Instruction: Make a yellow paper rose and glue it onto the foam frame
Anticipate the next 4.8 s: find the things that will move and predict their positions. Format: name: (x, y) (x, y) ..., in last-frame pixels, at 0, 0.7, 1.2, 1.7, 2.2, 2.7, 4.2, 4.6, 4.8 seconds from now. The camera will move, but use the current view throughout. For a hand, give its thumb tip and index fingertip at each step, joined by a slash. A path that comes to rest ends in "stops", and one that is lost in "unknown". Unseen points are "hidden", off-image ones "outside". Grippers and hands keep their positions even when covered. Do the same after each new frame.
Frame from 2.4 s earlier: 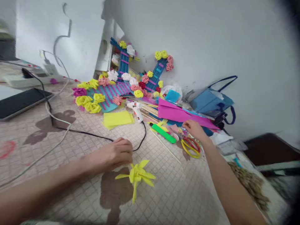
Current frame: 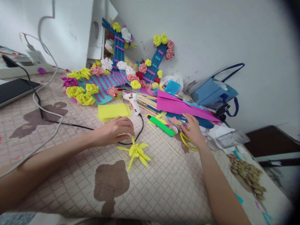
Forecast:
wooden skewer: (164, 139) (164, 139) (158, 131) (166, 138) (168, 137) (168, 135) (160, 144) (159, 147) (152, 146)
left hand: (132, 136)/(135, 138) (128, 128)/(131, 128) (129, 145)/(127, 139) (126, 148)/(127, 145) (125, 145)/(126, 145) (126, 154)/(127, 149) (122, 143)/(123, 145) (122, 130)/(121, 132) (126, 142)/(125, 140)
right hand: (182, 124)/(182, 115) (168, 130)/(168, 132) (162, 133)/(162, 136) (159, 137)/(158, 138) (158, 141)/(159, 138) (158, 139)/(157, 135) (150, 149)/(150, 148) (150, 150)/(149, 152) (147, 158)/(147, 158)

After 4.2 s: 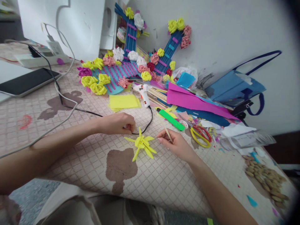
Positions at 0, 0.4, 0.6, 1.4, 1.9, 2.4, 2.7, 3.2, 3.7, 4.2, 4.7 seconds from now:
yellow folded paper flower: (142, 143) (142, 143) (142, 143) (142, 137) (145, 139) (145, 139) (145, 139) (146, 139) (145, 138) stops
wooden skewer: (169, 136) (168, 139) (160, 137) (154, 142) (155, 148) (160, 150) stops
left hand: (132, 132)/(132, 134) (131, 120)/(130, 121) (136, 131)/(134, 129) (138, 126)/(138, 128) (144, 147)/(145, 144) (144, 150)/(144, 151) (145, 150)/(144, 151) (146, 150)/(144, 151) (146, 150)/(143, 151) (144, 148)/(139, 151) (144, 147)/(140, 150)
right hand: (159, 140)/(158, 139) (158, 141)/(158, 143) (155, 148)/(156, 148) (156, 145)/(153, 145) (154, 150)/(152, 149) (153, 151)/(152, 152) (152, 152)/(152, 152) (153, 151)/(152, 151) (152, 151)/(151, 152) (151, 153)/(149, 150) (149, 151)/(148, 151)

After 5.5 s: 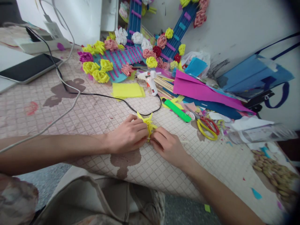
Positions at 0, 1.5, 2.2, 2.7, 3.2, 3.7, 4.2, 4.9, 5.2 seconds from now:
left hand: (148, 136)/(144, 139) (147, 136)/(145, 137) (148, 133)/(144, 136) (146, 134)/(146, 135) (147, 133)/(144, 135) (145, 135)/(145, 135) (146, 135)/(148, 134) (148, 137)/(148, 135) (148, 136)/(147, 137)
right hand: (152, 140)/(152, 141) (153, 138)/(148, 138) (153, 137)/(149, 135) (152, 137)/(148, 136) (152, 136)/(149, 136) (153, 138)/(150, 136) (154, 138)/(152, 138) (154, 139)/(152, 140) (154, 138)/(154, 137)

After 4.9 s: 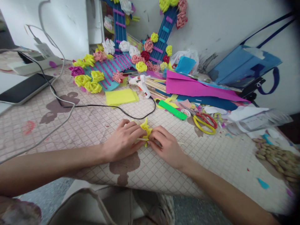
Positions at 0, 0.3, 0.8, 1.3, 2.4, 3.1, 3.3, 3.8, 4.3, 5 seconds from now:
yellow folded paper flower: (146, 131) (146, 130) (146, 131) (146, 134) (148, 135) (148, 134) (148, 134) (147, 135) (146, 136) (145, 137)
wooden skewer: (159, 141) (158, 140) (158, 139) (156, 139) (162, 145) stops
left hand: (144, 140)/(145, 138) (144, 140)/(144, 141) (143, 138)/(143, 140) (143, 139)/(142, 140) (145, 143)/(149, 139) (148, 144)/(147, 145) stops
right hand: (150, 141)/(149, 143) (150, 141)/(150, 140) (147, 144)/(150, 149) (150, 143)/(150, 142) (158, 146)/(155, 146) (152, 146)/(152, 145) (151, 145)/(152, 146) (152, 146)/(152, 147) (151, 147)/(150, 148) (151, 146)/(149, 147)

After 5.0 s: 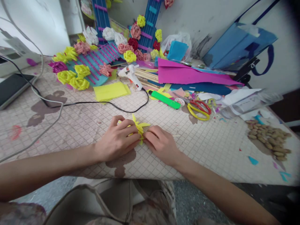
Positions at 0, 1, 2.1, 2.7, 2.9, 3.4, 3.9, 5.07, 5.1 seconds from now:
yellow folded paper flower: (139, 129) (138, 130) (137, 130) (135, 130) (135, 130) (136, 132) (134, 132) (129, 134) (129, 133)
wooden skewer: (156, 137) (154, 135) (154, 133) (153, 131) (153, 131) (152, 133) (177, 122) (157, 110) (157, 110)
left hand: (139, 136)/(139, 138) (137, 137)/(135, 139) (134, 135)/(131, 138) (134, 134)/(129, 137) (134, 132)/(130, 138) (131, 133)/(128, 139) (131, 135)/(129, 138) (125, 136)/(124, 140) (125, 136)/(124, 140)
right hand: (145, 138)/(144, 139) (144, 138)/(143, 140) (142, 136)/(142, 138) (141, 135)/(141, 136) (140, 136)/(140, 136) (145, 137)/(143, 129) (176, 125)/(174, 123) (129, 82)/(133, 83) (130, 81)/(133, 83)

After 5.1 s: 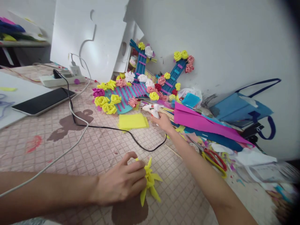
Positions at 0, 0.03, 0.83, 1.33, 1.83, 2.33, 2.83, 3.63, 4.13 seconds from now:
white hot glue gun with black cord: (154, 110) (155, 110) (185, 181) (179, 182) (176, 182) (179, 184) (183, 175) (161, 114) (155, 112)
left hand: (145, 182)/(141, 186) (145, 181)/(141, 185) (142, 183)/(142, 185) (140, 187)/(141, 188) (142, 186)/(141, 188) (143, 178)/(144, 181) (146, 178)/(143, 178) stops
right hand: (152, 117)/(153, 118) (152, 117)/(154, 118) (184, 188)/(183, 183) (181, 191)/(185, 187) (178, 190)/(186, 187) (183, 192)/(183, 189) (184, 183)/(186, 180) (158, 119)/(158, 118) (154, 119)/(156, 116)

